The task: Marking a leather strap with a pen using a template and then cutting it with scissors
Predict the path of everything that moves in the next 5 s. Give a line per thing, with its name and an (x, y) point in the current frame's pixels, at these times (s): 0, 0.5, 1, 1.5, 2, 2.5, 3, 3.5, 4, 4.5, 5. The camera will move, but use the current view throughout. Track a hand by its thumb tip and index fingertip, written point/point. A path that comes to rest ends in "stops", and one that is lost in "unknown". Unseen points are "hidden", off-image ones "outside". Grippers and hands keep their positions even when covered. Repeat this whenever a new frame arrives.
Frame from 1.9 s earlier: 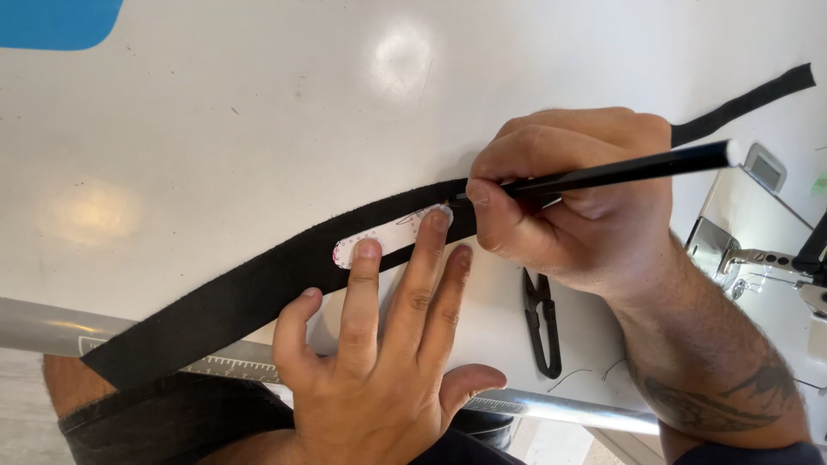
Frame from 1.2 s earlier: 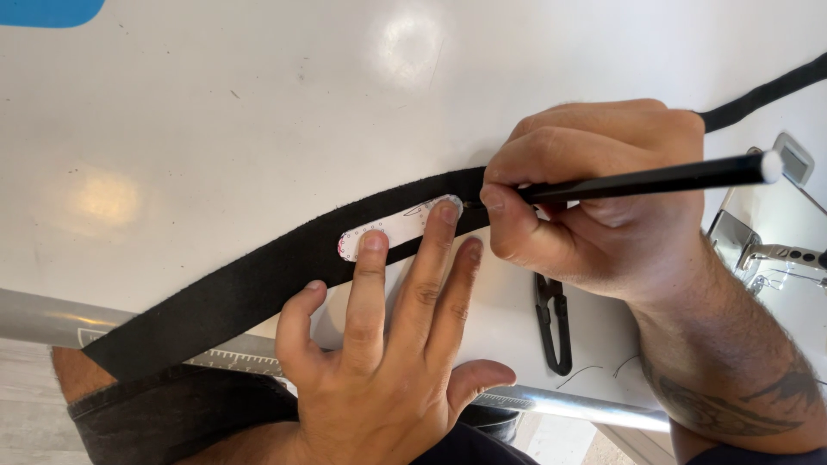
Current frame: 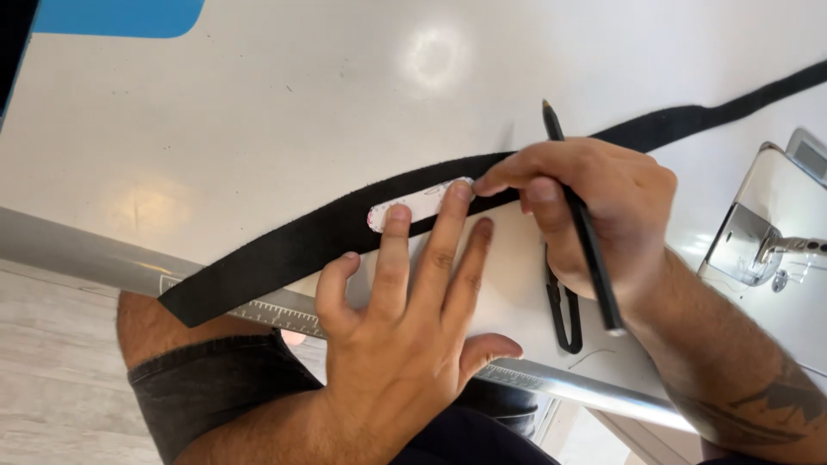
black pen: (581, 220) (564, 203) (584, 185) (616, 142) (613, 164) (579, 196) (561, 205) (540, 204) (531, 207) (512, 230) (506, 234)
left hand: (532, 334)/(477, 218) (408, 221)/(448, 200) (414, 191)/(393, 223) (408, 205)/(441, 220) (414, 202)/(440, 232) (432, 207)/(404, 206) (413, 221)/(393, 237) (420, 223)/(391, 223) (415, 211)/(387, 223) (414, 204)/(373, 218) (383, 204)/(368, 215)
right hand: (540, 176)/(499, 172) (532, 165)/(495, 179) (548, 158)/(500, 131) (519, 161)/(527, 179) (494, 193)/(506, 190) (464, 229)/(474, 204) (453, 232)/(456, 217) (444, 227)/(454, 214) (442, 225)/(459, 211) (423, 256)/(425, 222) (424, 255)/(424, 223)

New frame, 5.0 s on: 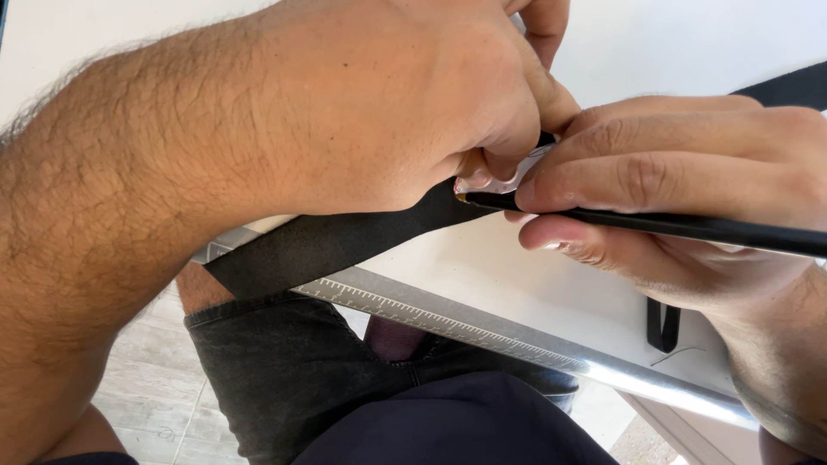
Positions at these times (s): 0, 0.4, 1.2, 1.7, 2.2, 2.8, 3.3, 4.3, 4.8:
black pen: (656, 222) (659, 219) (726, 256) (768, 237) (768, 240) outside outside (754, 243) outside
white oval template: (504, 177) (504, 177) (528, 137) (522, 123) (485, 133) (443, 170) (594, 147) (556, 202) (383, 275)
long black leather strap: (368, 235) (368, 235) (710, 112) (725, 103) (775, 123) (759, 141) (794, 146) (712, 145) outside
left hand: (461, 167)/(443, 181) (493, 175)/(437, 185) (517, 172)/(546, 158) (484, 154)/(498, 139) (457, 179)/(475, 133) (422, 196)/(441, 170) (577, 189)/(596, 166) (534, 226)/(543, 227) (375, 315)/(360, 315)
right hand: (531, 240)/(528, 197) (527, 234)/(535, 189) (696, 237)/(676, 196) (723, 223)/(709, 176) (726, 230)/(705, 189) (817, 173)/(783, 135) outside/(788, 142) (714, 226)/(691, 175) outside

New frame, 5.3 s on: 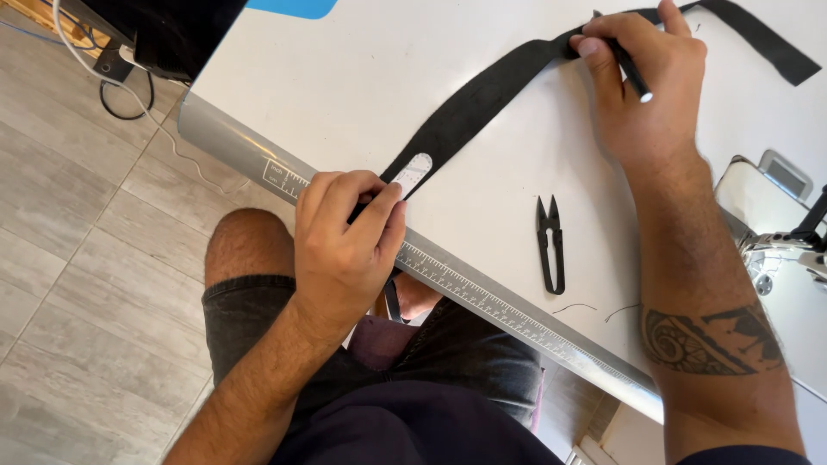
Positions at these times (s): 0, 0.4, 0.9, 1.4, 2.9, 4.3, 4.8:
black pen: (623, 57) (485, 179) (474, 194) (477, 193) (480, 188) (508, 102) (486, 117)
left hand: (395, 191)/(399, 189) (395, 190)/(395, 182) (378, 186)/(373, 173) (450, 299)/(419, 229) (477, 275)/(417, 199) (516, 279)/(438, 181) (516, 278)/(440, 181)
right hand: (591, 34)/(583, 42) (448, 166)/(439, 156) (444, 180)/(426, 171) (447, 192)/(434, 179) (449, 185)/(440, 174) (447, 117)/(457, 128) (417, 141)/(430, 149)

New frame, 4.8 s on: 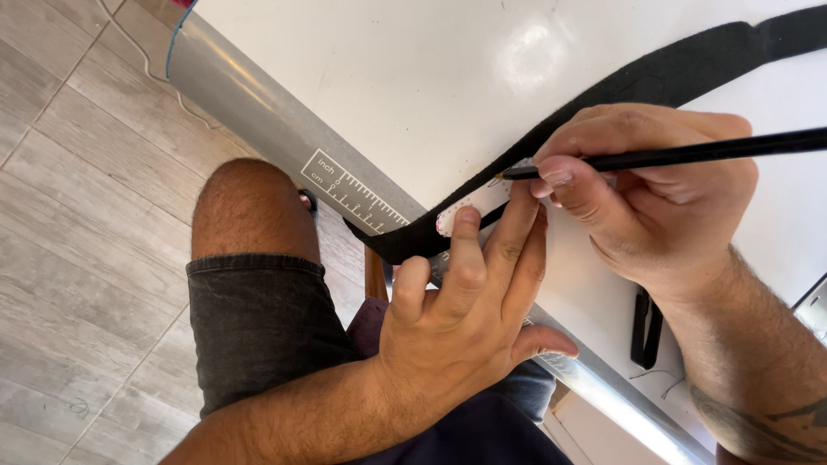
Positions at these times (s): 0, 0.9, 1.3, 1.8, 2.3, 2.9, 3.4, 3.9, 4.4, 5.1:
black pen: (672, 155) (698, 146) (701, 145) (711, 156) (713, 164) (715, 172) (714, 178) (724, 177) (734, 141) (675, 158)
left hand: (601, 345)/(533, 205) (618, 342)/(529, 208) (612, 348)/(526, 206) (615, 350)/(526, 208) (615, 355)/(524, 209) (610, 352)/(523, 211) (608, 351)/(523, 208) (598, 348)/(519, 211) (486, 210)/(534, 174) (455, 225)/(519, 172)
right hand: (544, 163)/(547, 170) (568, 146)/(570, 150) (574, 135)/(580, 147) (575, 139)/(589, 150) (577, 141)/(597, 157) (578, 149)/(598, 165) (570, 164)/(586, 176) (599, 163)/(591, 174) (603, 138)/(596, 178) (550, 161)/(554, 180)

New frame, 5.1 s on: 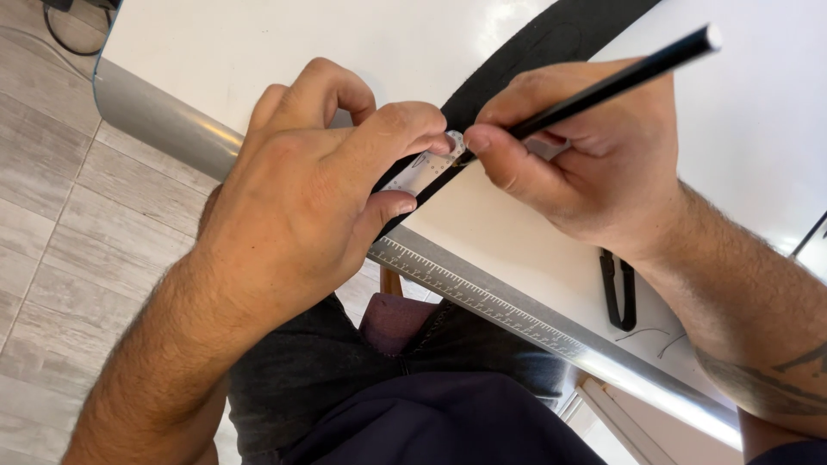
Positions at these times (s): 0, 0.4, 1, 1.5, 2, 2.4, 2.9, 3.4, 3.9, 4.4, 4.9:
black pen: (591, 97) (567, 133) (547, 167) (529, 191) (514, 218) (510, 229) (511, 227) (555, 130) (542, 132) (543, 119) (526, 174)
left hand: (404, 205)/(440, 140) (389, 194)/(435, 144) (403, 208)/(370, 236) (408, 207)/(388, 216) (419, 200)/(401, 198) (406, 181)/(391, 206) (392, 206)/(372, 204) (402, 202)/(366, 211) (377, 216)/(437, 99) (379, 222)/(432, 98) (383, 229)/(435, 102)
right hand: (466, 124)/(481, 143) (435, 170)/(457, 165) (426, 214)/(442, 190) (421, 239)/(422, 205) (408, 248)/(411, 217) (405, 246)/(412, 224) (405, 236)/(414, 208) (487, 121)/(495, 139) (449, 144)/(463, 149) (456, 121)/(474, 132) (415, 187)/(429, 171)

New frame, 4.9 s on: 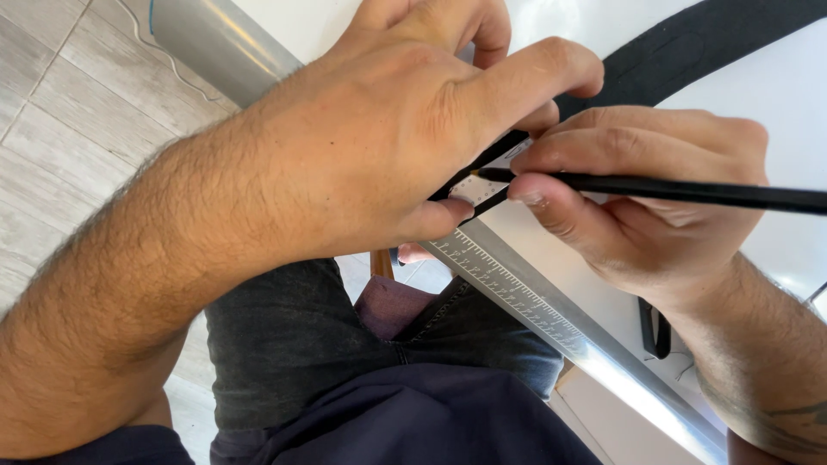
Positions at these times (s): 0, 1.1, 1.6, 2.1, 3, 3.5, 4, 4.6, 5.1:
black pen: (656, 187) (643, 208) (644, 207) (640, 229) (640, 230) (643, 230) outside outside (603, 229)
white oval template: (496, 172) (496, 172) (496, 172) (496, 172) (496, 172) (496, 172) (513, 163) (515, 178) (529, 176)
left hand: (450, 217)/(576, 90) (452, 222)/(568, 107) (448, 233)/(566, 105) (457, 220)/(557, 101) (456, 231)/(552, 110) (456, 231)/(549, 112) (465, 218)/(541, 130) (491, 192)/(542, 139) (508, 191)/(510, 179)
right hand: (518, 180)/(528, 164) (507, 204)/(513, 180) (509, 202)/(517, 183) (503, 221)/(507, 202) (512, 225)/(508, 208) (513, 226)/(510, 210) outside (759, 291)/(720, 292) (598, 257)/(603, 240)

